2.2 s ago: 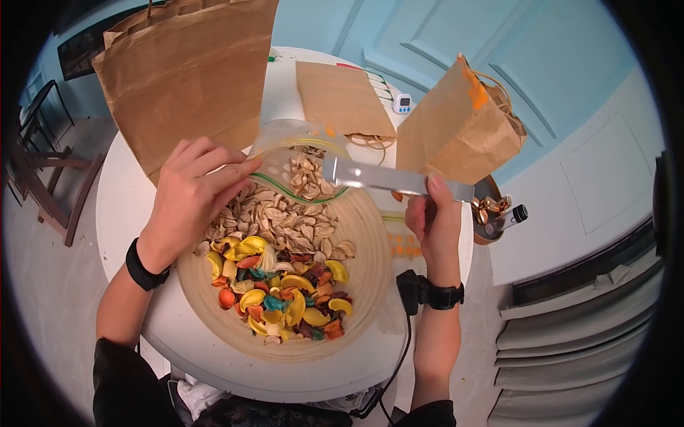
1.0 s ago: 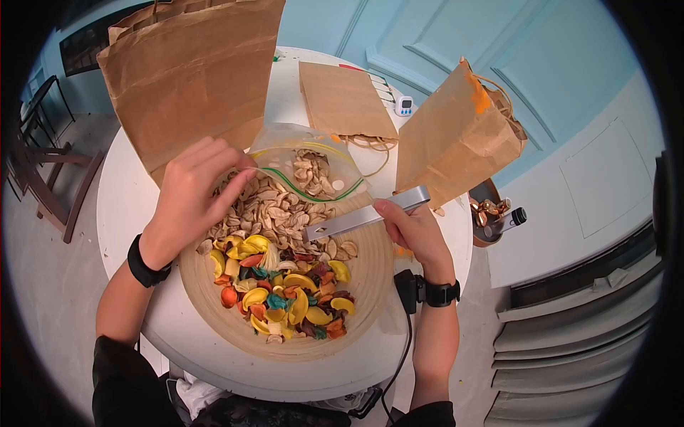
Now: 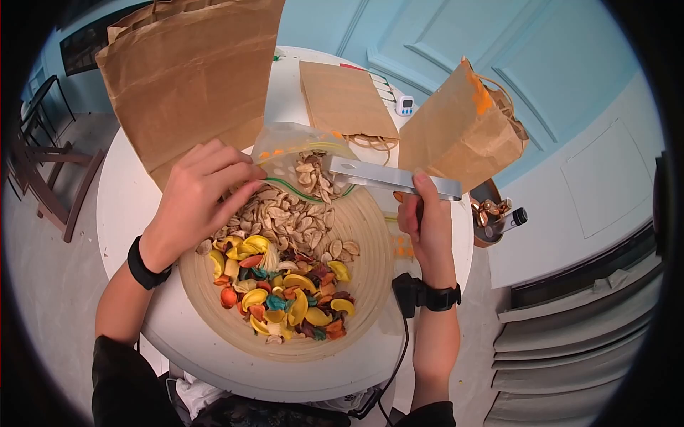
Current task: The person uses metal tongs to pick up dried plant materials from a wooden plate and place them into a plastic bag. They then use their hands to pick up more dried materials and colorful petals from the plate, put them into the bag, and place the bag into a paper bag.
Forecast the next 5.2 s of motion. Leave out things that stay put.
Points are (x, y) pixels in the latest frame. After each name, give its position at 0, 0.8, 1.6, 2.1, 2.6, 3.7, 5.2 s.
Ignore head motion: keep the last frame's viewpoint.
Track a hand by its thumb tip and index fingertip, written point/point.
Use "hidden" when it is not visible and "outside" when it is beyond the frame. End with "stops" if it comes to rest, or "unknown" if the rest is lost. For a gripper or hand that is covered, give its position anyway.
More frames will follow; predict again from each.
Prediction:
metal tongs: (393, 178) (398, 183) (396, 199) (358, 196) (323, 205) (338, 196) (323, 207)
clear zip bag with green and yellow seal: (305, 164) (302, 150) (309, 159) (300, 154) (288, 153) (278, 159) (280, 160)
left hand: (251, 187)/(254, 177) (239, 156)/(234, 157) (239, 171)/(250, 156) (243, 170)/(248, 155) (237, 177)/(248, 158) (240, 177)/(246, 161) (243, 182)/(243, 169)
right hand: (422, 170)/(418, 216) (440, 176)/(426, 218) (415, 181)/(419, 215) (373, 182)/(384, 222) (328, 199)/(339, 215) (352, 176)/(371, 223) (318, 198)/(332, 212)

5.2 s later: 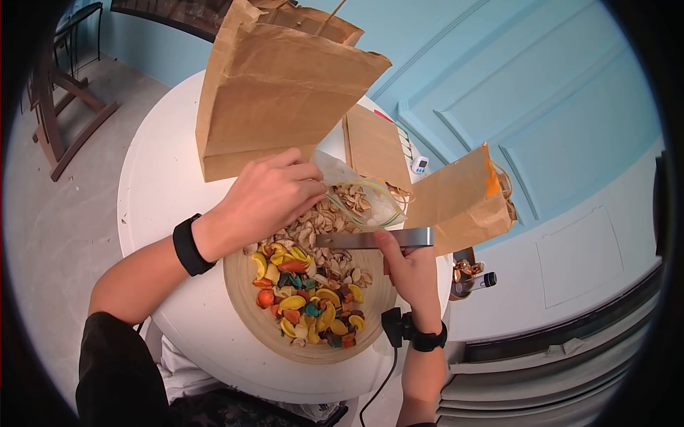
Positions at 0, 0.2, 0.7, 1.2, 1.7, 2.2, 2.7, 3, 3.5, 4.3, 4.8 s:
metal tongs: (374, 239) (380, 238) (428, 214) (374, 242) (353, 225) (373, 207) (386, 205) (387, 202) (391, 206) (444, 208) (399, 217)
left hand: (317, 201)/(318, 190) (318, 201)/(318, 190) (319, 203)/(318, 195) (319, 194)/(314, 188) (317, 198)/(312, 192) (311, 186)/(312, 178) (313, 184)/(322, 175) (316, 188)/(327, 179) (317, 190)/(326, 183) stops
right hand: (375, 232)/(377, 244) (385, 230)/(384, 249) (446, 207)/(439, 235) (381, 236)/(387, 253) (350, 220)/(359, 233) (372, 201)/(383, 215) (384, 201)/(399, 220) (381, 200)/(398, 222) (389, 201)/(397, 218) (459, 198)/(440, 211) (395, 214)/(413, 232)

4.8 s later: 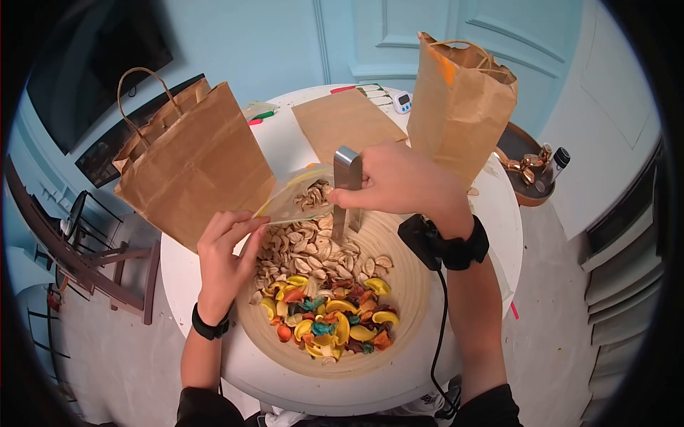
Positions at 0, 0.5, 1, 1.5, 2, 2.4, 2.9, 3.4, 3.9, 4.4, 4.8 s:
metal tongs: (344, 194) (335, 205) (363, 163) (340, 197) (323, 204) (332, 200) (340, 191) (323, 209) (326, 203) (319, 209) (356, 175)
right hand: (328, 198)/(382, 194) (325, 216)/(355, 204) (343, 158)/(364, 160) (322, 197)/(368, 195) (310, 215)/(351, 204) (315, 208)/(350, 202) (324, 198)/(360, 199) (310, 223)/(348, 209) (313, 212)/(357, 205) (307, 223)/(340, 209) (342, 170)/(362, 172)

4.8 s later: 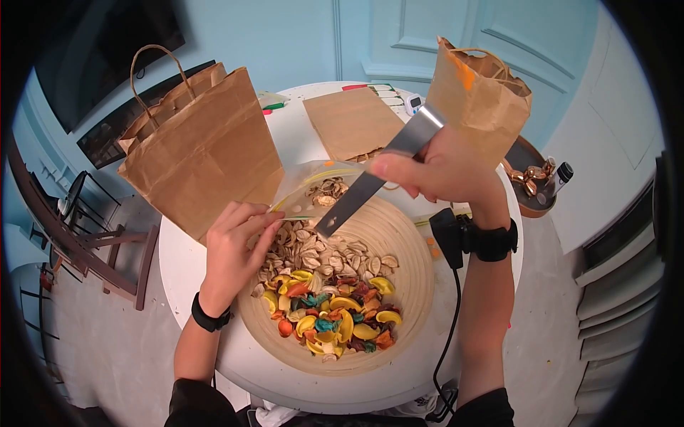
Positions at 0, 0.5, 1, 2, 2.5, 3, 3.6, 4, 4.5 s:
metal tongs: (377, 172) (370, 154) (325, 194) (327, 191) (311, 202) (315, 202) (316, 198) (309, 203) (311, 203)
clear zip bag with green and yellow seal: (318, 189) (323, 190) (302, 185) (307, 182) (299, 182) stops
right hand: (366, 166)/(381, 170) (358, 152)/(373, 143) (310, 207)/(372, 204) (313, 195)/(363, 196) (295, 208)/(350, 205) (299, 212)/(346, 207) (301, 203)/(359, 203) (300, 215)/(343, 206) (297, 212)/(345, 209)

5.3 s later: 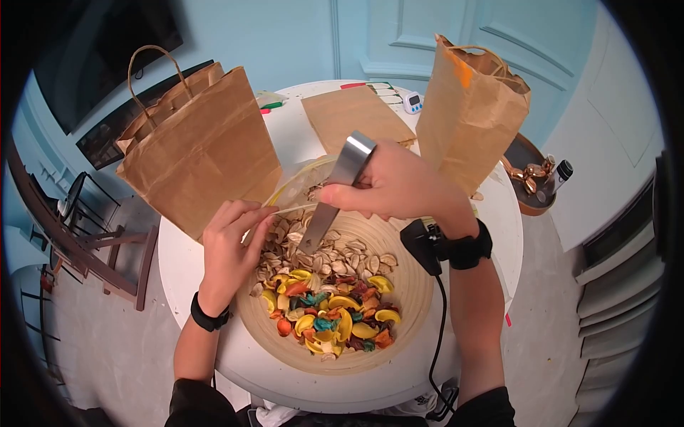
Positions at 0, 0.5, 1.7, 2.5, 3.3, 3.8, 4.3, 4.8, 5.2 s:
metal tongs: (336, 193) (378, 157) (321, 215) (340, 199) (353, 202) (312, 214) (323, 199) stops
left hand: (266, 220)/(270, 210) (275, 233)/(281, 217) (271, 229)/(281, 213) stops
right hand: (320, 196)/(350, 202) (366, 152)/(382, 159) (306, 227)/(338, 212) (323, 204)/(359, 211) (335, 209)/(370, 201) (301, 233)/(347, 219) (312, 213)/(350, 202) (315, 196)/(364, 196) (316, 201)/(344, 198)

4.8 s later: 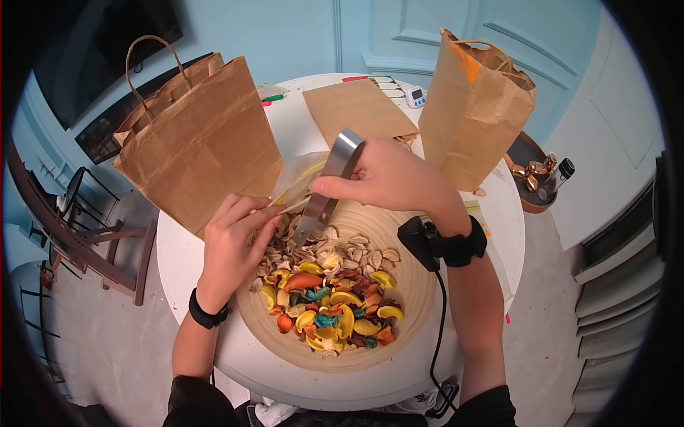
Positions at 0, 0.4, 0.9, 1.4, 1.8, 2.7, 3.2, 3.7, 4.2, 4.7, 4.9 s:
metal tongs: (329, 186) (329, 190) (335, 188) (385, 145) (346, 190) (319, 200) (347, 182) (368, 153) (303, 184) (291, 193) (292, 194)
clear zip bag with green and yellow seal: (305, 180) (305, 179) (306, 180) (313, 179) (313, 180) (301, 180) (310, 180) (321, 182) (293, 174) (321, 167) (321, 167)
left hand: (272, 221)/(277, 210) (272, 222)/(278, 208) (272, 222)/(279, 207) (275, 221)/(279, 210) (272, 222)/(280, 207) (273, 222)/(281, 208) (273, 222)/(280, 209) (276, 224)/(281, 202) (255, 222)/(277, 190) (249, 230)/(275, 196) (250, 232)/(277, 196)
right hand: (317, 189)/(367, 189) (318, 194)/(347, 191) (322, 191)/(357, 193) (382, 130)/(395, 148) (335, 188)/(368, 191) (304, 205)/(341, 208) (336, 177)/(360, 186) (363, 144)/(368, 139) (291, 197)/(338, 198) (277, 203)/(317, 208) (277, 201)/(318, 211)

